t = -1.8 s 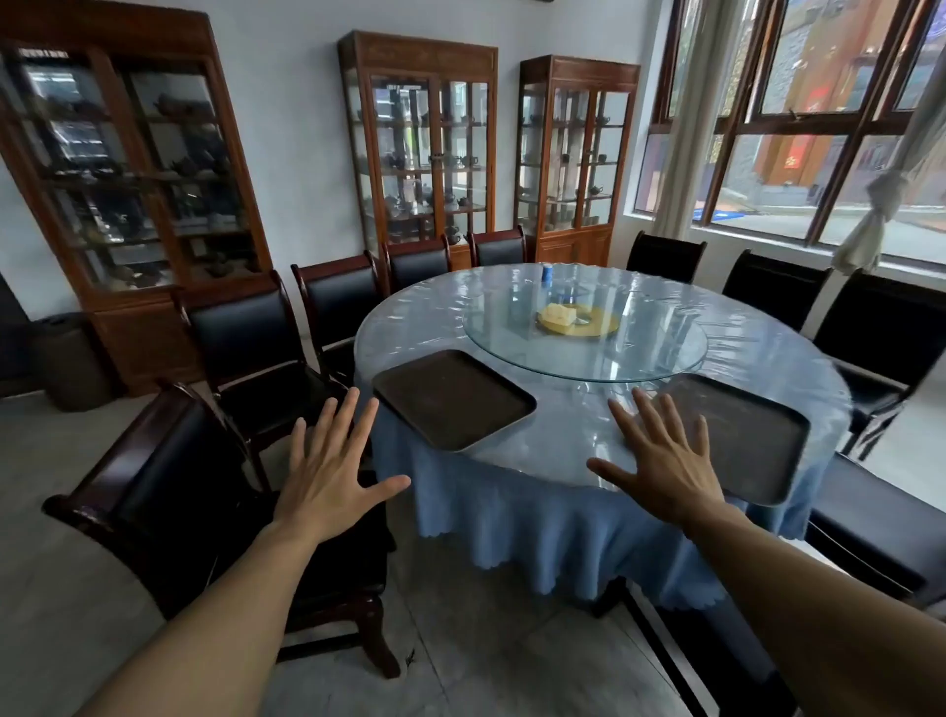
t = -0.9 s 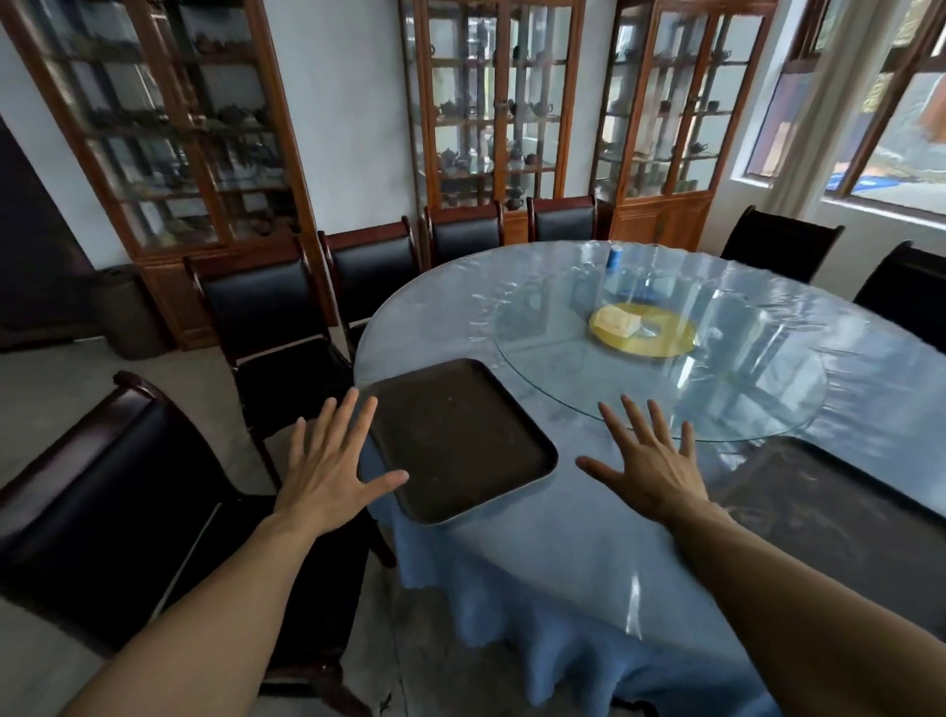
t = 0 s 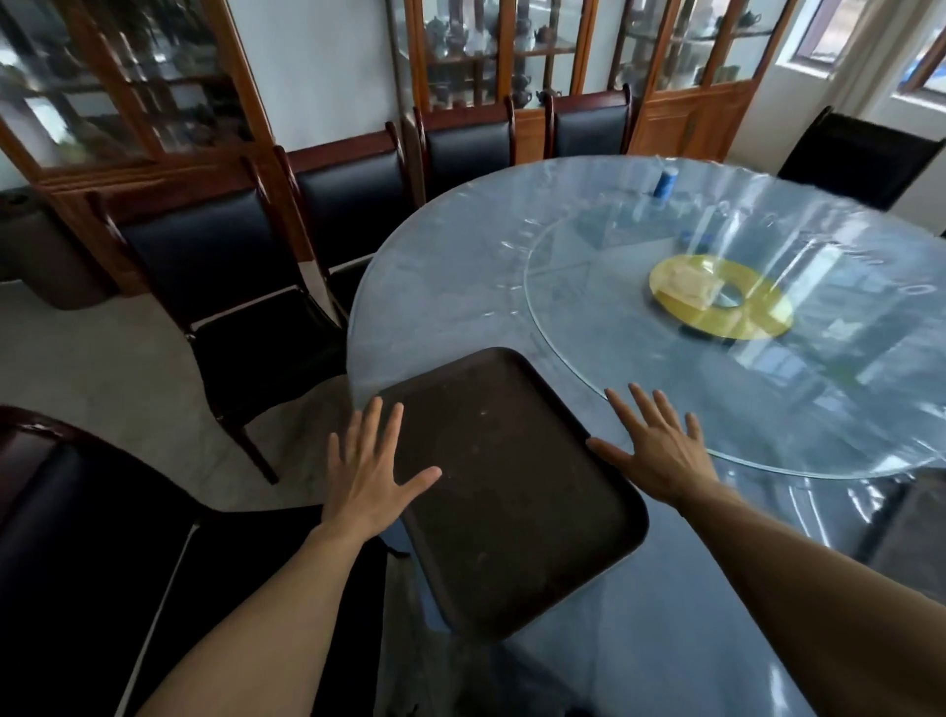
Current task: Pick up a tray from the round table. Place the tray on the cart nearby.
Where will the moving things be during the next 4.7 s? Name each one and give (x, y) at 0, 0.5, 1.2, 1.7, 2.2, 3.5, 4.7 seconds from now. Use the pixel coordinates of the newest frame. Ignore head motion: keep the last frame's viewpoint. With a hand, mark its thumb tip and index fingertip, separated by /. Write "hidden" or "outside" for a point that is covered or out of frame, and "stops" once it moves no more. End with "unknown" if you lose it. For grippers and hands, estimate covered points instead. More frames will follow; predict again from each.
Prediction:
dark brown serving tray: (507, 485) (507, 485) (505, 470) (512, 470) (504, 428) (888, 702) hidden
left hand: (434, 466)/(385, 402) (428, 451)/(371, 428) (405, 425)/(391, 462) (393, 401)/(408, 458) (392, 343)/(412, 401) (832, 447)/(798, 512) unknown
right hand: (592, 439)/(611, 387) (573, 425)/(590, 387) (541, 397)/(561, 401) (557, 359)/(558, 403) (586, 332)/(579, 384) outside unknown

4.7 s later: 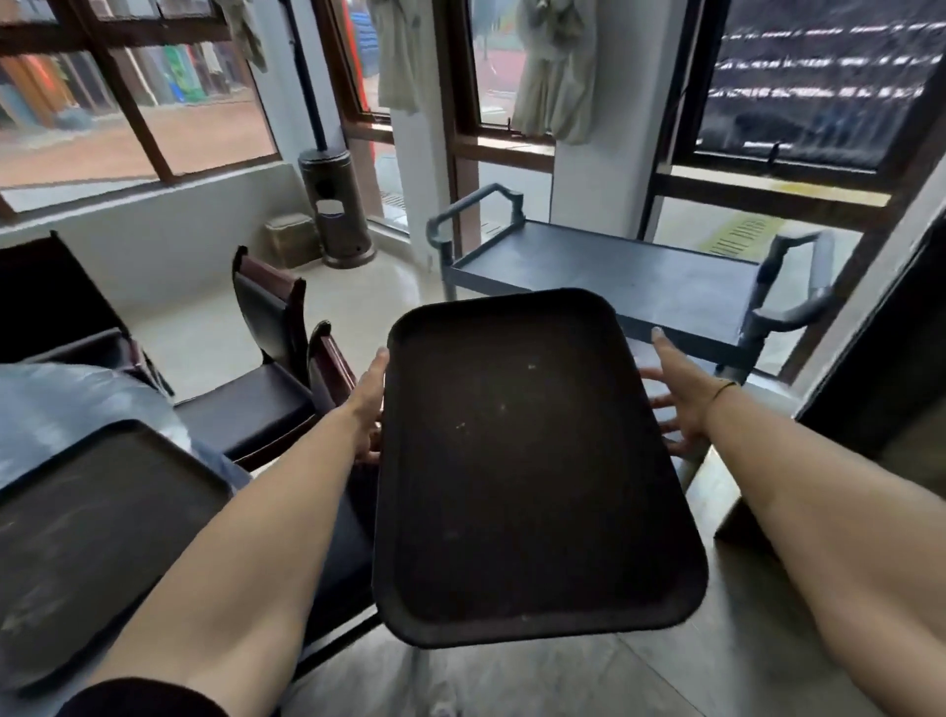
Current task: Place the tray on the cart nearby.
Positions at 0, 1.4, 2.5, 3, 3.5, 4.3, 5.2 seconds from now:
dark brown serving tray: (529, 455) (516, 285) (537, 230) (523, 235) (518, 249) (517, 254) (505, 264)
left hand: (394, 343)/(420, 393) (451, 227)/(457, 260) (488, 187)/(492, 215) (494, 196)/(494, 221) (493, 215)/(493, 232) (494, 221)/(493, 236) (494, 211)/(485, 214)
right hand: (654, 324)/(623, 375) (604, 224)/(588, 261) (608, 191)/(599, 219) (591, 209)/(581, 230) (584, 226)/(571, 246) (579, 235)/(565, 253) (565, 214)/(581, 218)

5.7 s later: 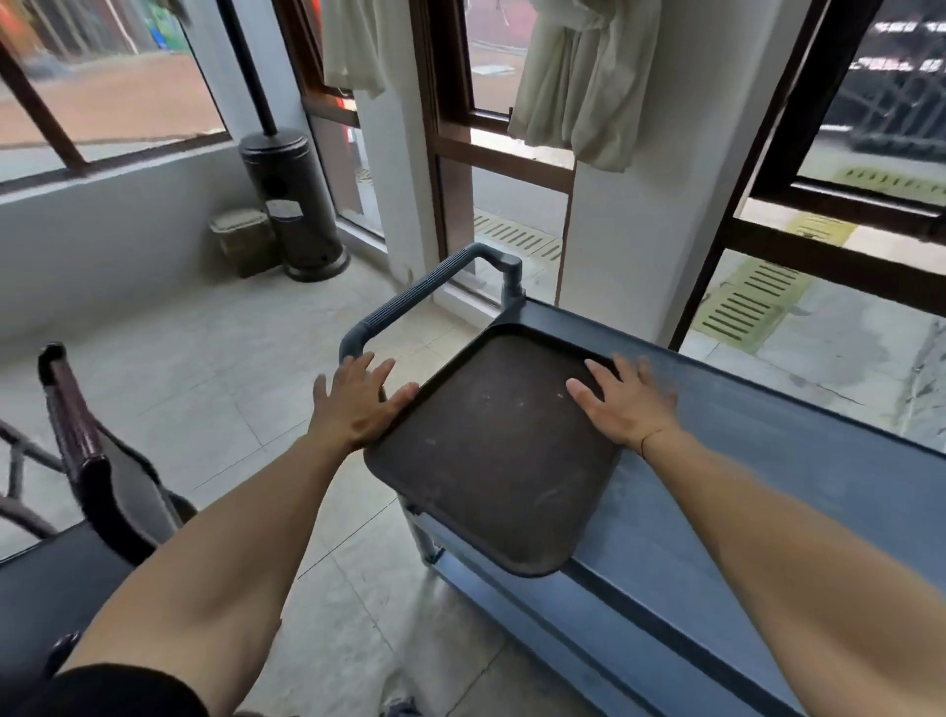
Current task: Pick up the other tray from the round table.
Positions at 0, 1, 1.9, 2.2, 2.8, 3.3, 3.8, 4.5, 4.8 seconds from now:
left hand: (412, 381)/(390, 360) outside unknown
right hand: (572, 382)/(590, 362) outside/(11, 590) outside outside outside outside outside outside outside

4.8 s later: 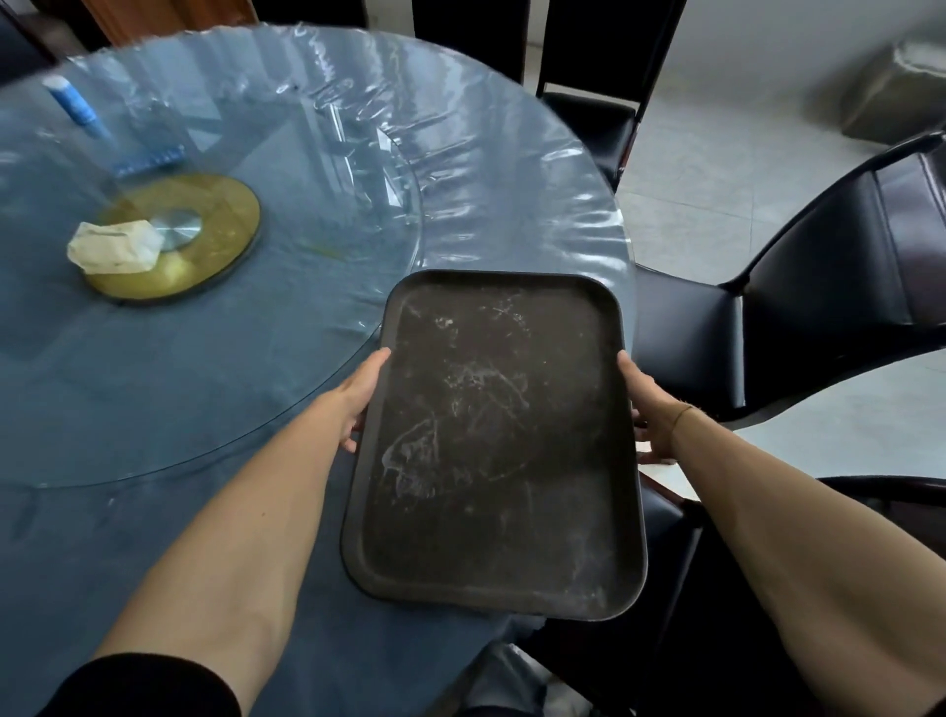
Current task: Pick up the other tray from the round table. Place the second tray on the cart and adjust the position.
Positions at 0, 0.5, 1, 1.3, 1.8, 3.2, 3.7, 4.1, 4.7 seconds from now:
dark serving tray with white smudges: (498, 435) (561, 424) (753, 495) outside outside hidden hidden hidden hidden
left hand: (392, 347)/(396, 391) (431, 282)/(443, 349) (603, 280)/(572, 351) (845, 353)/(762, 429) outside unknown
right hand: (619, 349)/(614, 388) (751, 310)/(693, 376) outside/(945, 430) outside unknown

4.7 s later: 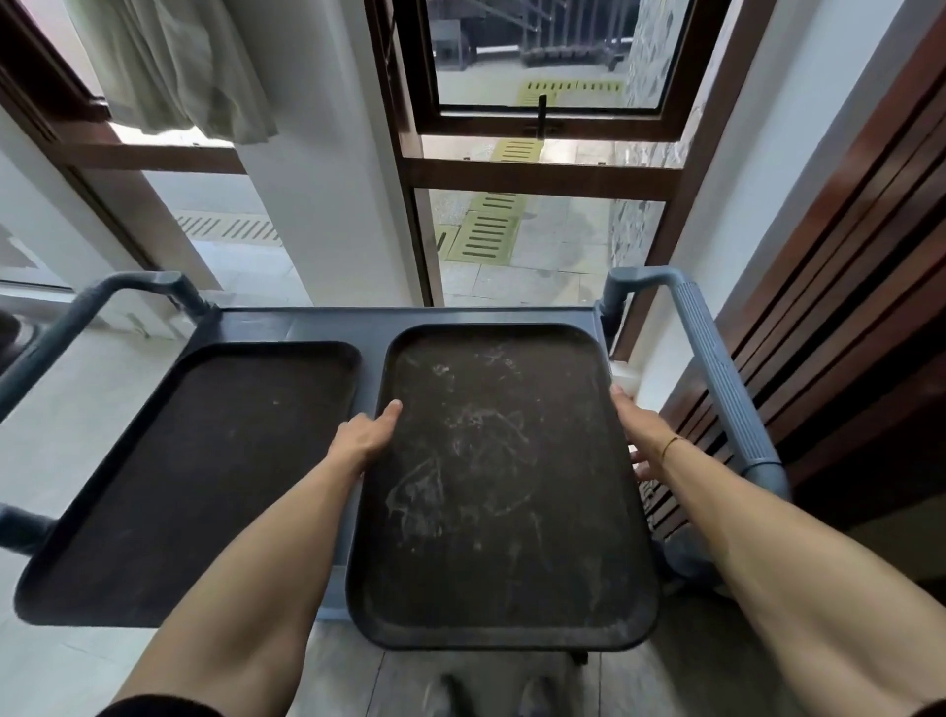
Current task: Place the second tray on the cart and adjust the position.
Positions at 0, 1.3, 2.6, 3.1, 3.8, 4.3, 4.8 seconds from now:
left hand: (397, 400)/(372, 431) (413, 417)/(380, 425) (76, 576)/(62, 543) (80, 607)/(90, 540) (129, 636)/(156, 535) (115, 629)/(146, 540) (129, 594)/(165, 517)
right hand: (614, 381)/(602, 423) (591, 409)/(614, 416) (241, 481)/(278, 438) (173, 553)/(219, 499) (134, 636)/(200, 541) (149, 636)/(187, 539) (155, 602)/(192, 518)

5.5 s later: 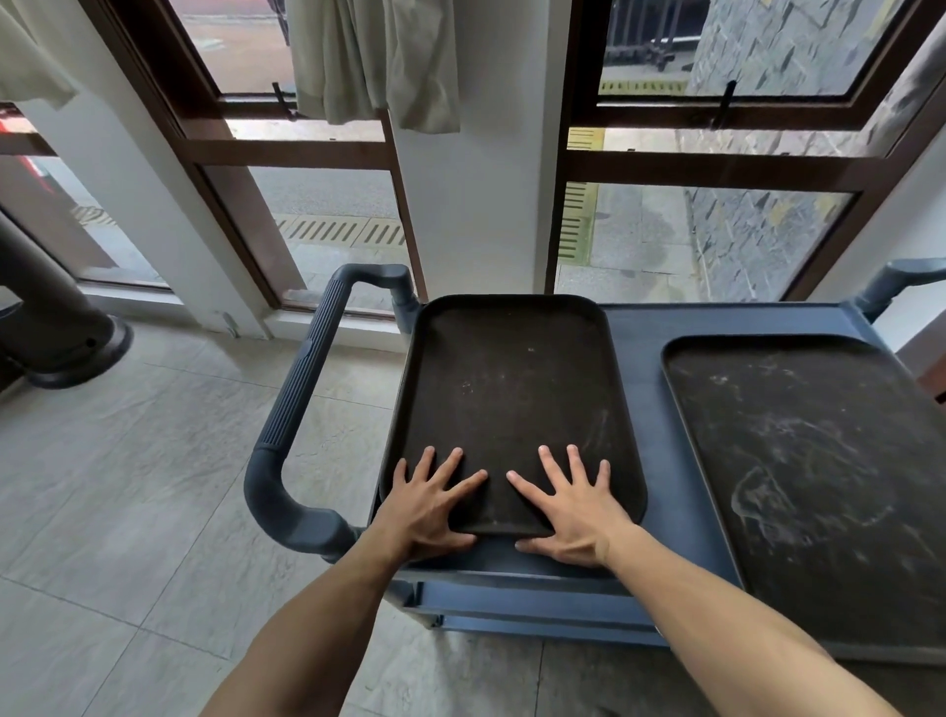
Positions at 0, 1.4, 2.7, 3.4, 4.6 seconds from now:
dark brown serving tray: (513, 407) (509, 417) (508, 433) stops
left hand: (473, 536)/(481, 466) (458, 580)/(473, 513) (527, 579)/(507, 502) (831, 617)/(764, 516) (843, 655)/(837, 550)
right hand: (515, 541)/(513, 468) (546, 588)/(515, 517) (585, 584)/(597, 509) outside/(923, 545) outside/(908, 557)

